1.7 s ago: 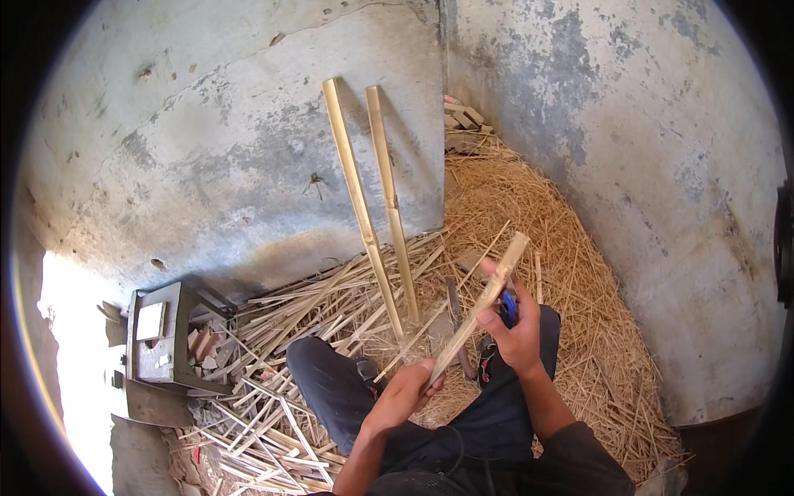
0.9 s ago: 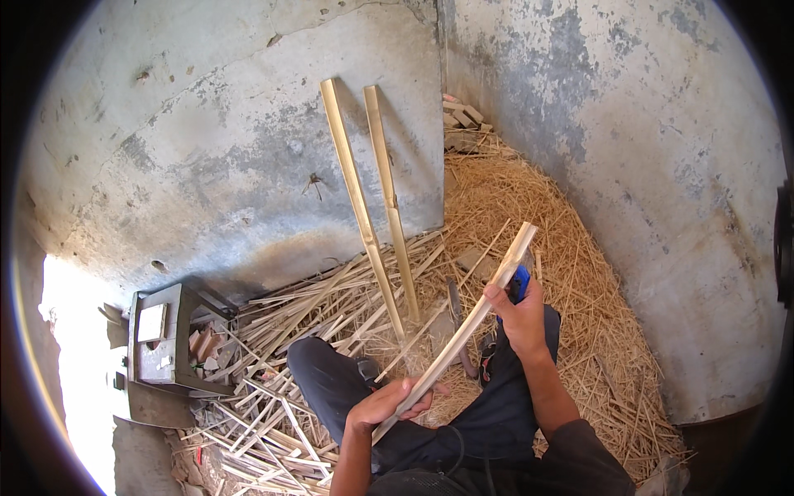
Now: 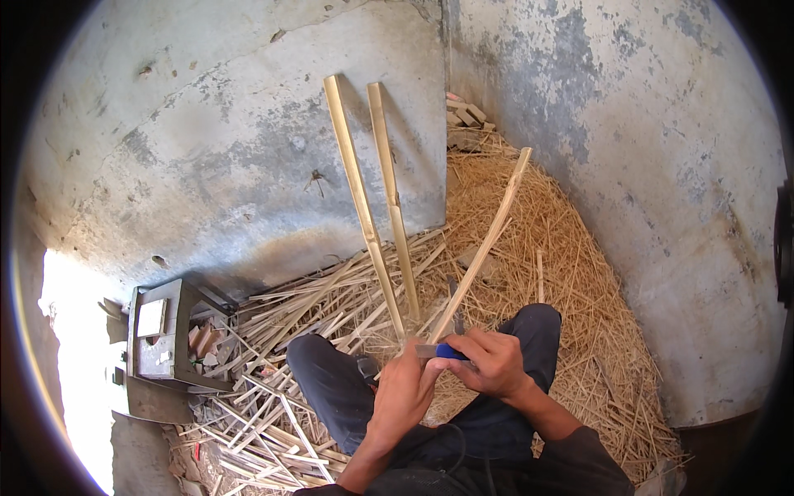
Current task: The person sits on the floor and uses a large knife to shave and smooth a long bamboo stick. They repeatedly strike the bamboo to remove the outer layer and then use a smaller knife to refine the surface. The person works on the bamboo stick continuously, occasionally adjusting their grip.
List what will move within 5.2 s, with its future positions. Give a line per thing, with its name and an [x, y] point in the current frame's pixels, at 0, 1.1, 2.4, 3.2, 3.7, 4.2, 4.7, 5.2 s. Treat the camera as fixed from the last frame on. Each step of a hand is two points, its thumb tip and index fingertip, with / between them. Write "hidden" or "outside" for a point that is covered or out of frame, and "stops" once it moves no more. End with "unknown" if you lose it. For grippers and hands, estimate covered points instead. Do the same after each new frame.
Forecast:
long bamboo strip: [457, 301] [449, 299] [461, 316] [468, 255] [469, 255] [468, 259] [464, 263] [456, 265]
small blue-handled knife: [445, 352] [445, 340] [502, 289] [446, 347] [439, 351] [440, 343] stops
left hand: [444, 355]/[429, 353] [429, 346]/[414, 349] [412, 378]/[439, 386] [431, 359]/[418, 361] [440, 355]/[424, 356] [427, 352]/[418, 356] [424, 353]/[417, 359] [415, 354]/[409, 360]
right hand: [440, 361]/[448, 340] [440, 349]/[451, 329] [474, 294]/[472, 300] [438, 359]/[445, 336] [436, 359]/[444, 340] [435, 355]/[446, 334] [437, 351]/[448, 331] [431, 349]/[443, 331]

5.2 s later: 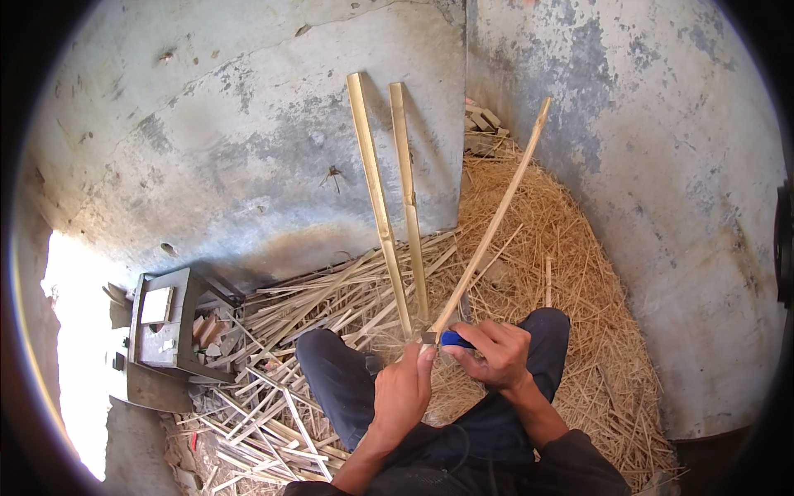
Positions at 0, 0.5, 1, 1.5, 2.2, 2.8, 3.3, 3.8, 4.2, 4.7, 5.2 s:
long bamboo strip: [473, 265] [475, 264] [477, 264] [433, 279] [470, 250] [475, 254] [474, 253] [486, 296] [460, 268] [470, 259] [474, 260]
small blue-handled knife: [450, 337] [452, 337] [453, 336] [553, 268] [456, 344] [450, 349] [460, 336] [564, 256] [469, 331] [446, 349] [453, 342]
left hand: [429, 352]/[422, 358] [430, 351]/[422, 358] [435, 351]/[430, 360] [404, 375]/[412, 392] [417, 354]/[433, 347] [441, 363]/[432, 334] [438, 356]/[429, 334] [432, 386]/[427, 371] [417, 367]/[424, 353] [431, 360]/[430, 365] [428, 362]/[433, 357]
right hand: [445, 348]/[458, 330] [446, 345]/[458, 327] [448, 344]/[458, 325] [541, 264]/[546, 258] [447, 354]/[456, 334] [443, 359]/[451, 338] [453, 346]/[466, 327] [554, 251]/[557, 251] [459, 341]/[469, 322] [438, 359]/[449, 339] [445, 350]/[457, 333]

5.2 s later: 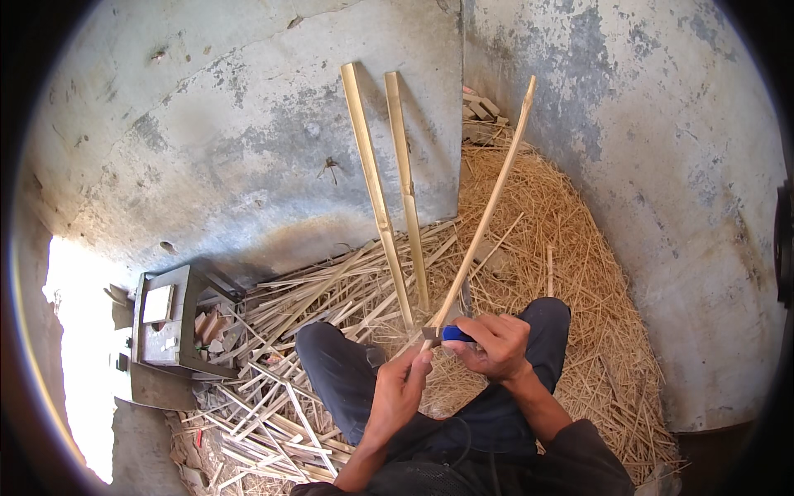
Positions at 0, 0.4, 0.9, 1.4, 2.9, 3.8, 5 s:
long bamboo strip: [473, 249] [469, 249] [458, 291] [466, 244] [465, 283] [473, 250] [475, 263]
small blue-handled knife: [452, 334] [447, 334] [571, 241] [446, 338] [554, 246] [451, 336] [511, 283]
left hand: [427, 354]/[432, 349] [421, 355]/[433, 349] [410, 378]/[424, 374] [417, 349]/[427, 368] [416, 372]/[428, 365] [432, 352]/[433, 351] [434, 367]/[424, 353]
right hand: [443, 342]/[456, 324] [441, 345]/[455, 326] [555, 239]/[558, 238] [438, 348]/[447, 329] [540, 241]/[546, 239] [443, 349]/[452, 328] [496, 287]/[508, 275]

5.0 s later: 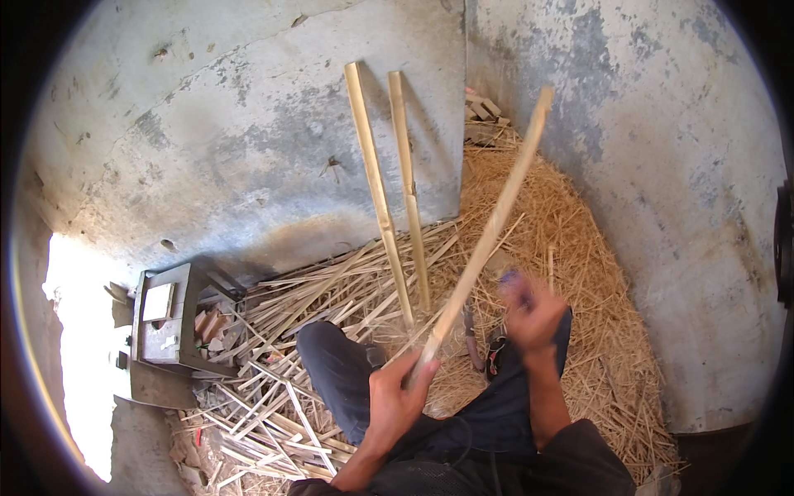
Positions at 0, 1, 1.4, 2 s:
long bamboo strip: [476, 263] [472, 245] [473, 245] [453, 256]
small blue-handled knife: [512, 283] [447, 343] [453, 335] [523, 275]
left hand: [435, 366]/[426, 352] [445, 356]/[427, 332] [437, 353]/[422, 338] [413, 361]/[420, 352]
right hand: [497, 287]/[509, 275] [443, 350]/[451, 334] [444, 346]/[457, 327] [511, 276]/[518, 267]

